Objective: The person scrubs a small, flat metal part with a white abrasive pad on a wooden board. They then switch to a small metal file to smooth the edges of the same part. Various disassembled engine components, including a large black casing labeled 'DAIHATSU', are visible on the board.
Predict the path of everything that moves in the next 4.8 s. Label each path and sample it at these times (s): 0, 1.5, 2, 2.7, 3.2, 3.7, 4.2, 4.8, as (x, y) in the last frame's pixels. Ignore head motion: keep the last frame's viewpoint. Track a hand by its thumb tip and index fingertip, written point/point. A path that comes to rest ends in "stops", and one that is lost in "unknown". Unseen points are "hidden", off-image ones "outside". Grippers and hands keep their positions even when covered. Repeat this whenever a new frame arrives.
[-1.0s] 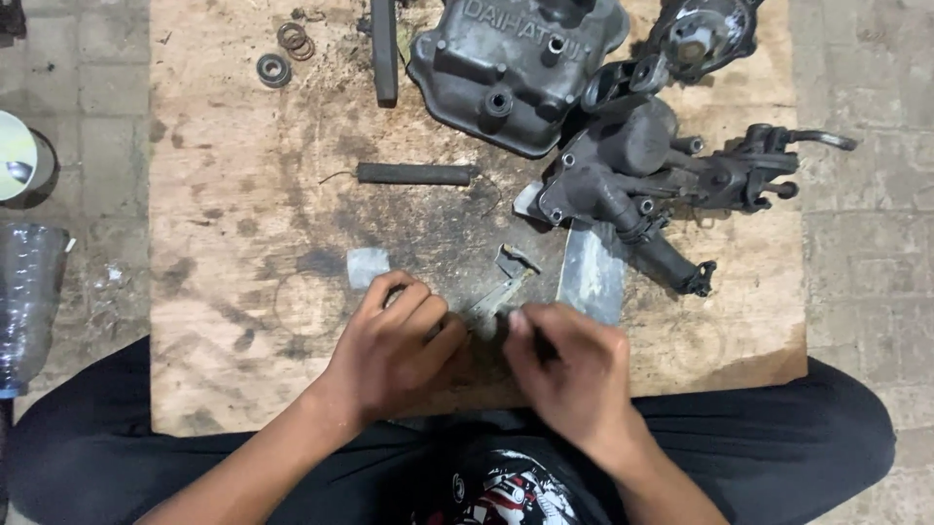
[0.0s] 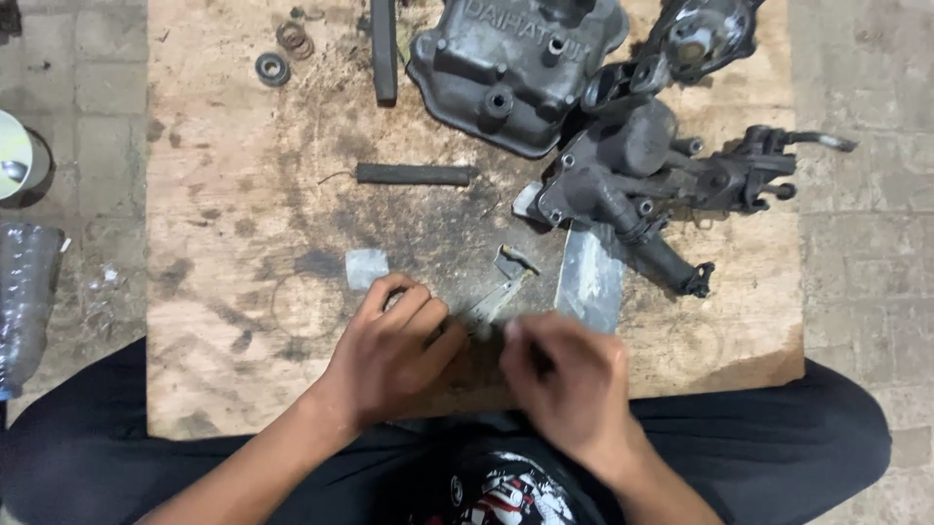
small whitish abrasive pad: (499, 330) (502, 321) (496, 324) (501, 316) (496, 325) (501, 326) (503, 321) (536, 294)
right hand: (513, 337)/(504, 327) (509, 329)/(507, 329) (505, 338)/(506, 339) (511, 327)/(512, 328) (505, 338)/(506, 336) (509, 334)/(501, 342) (513, 336)/(510, 329) (550, 296)/(547, 290)

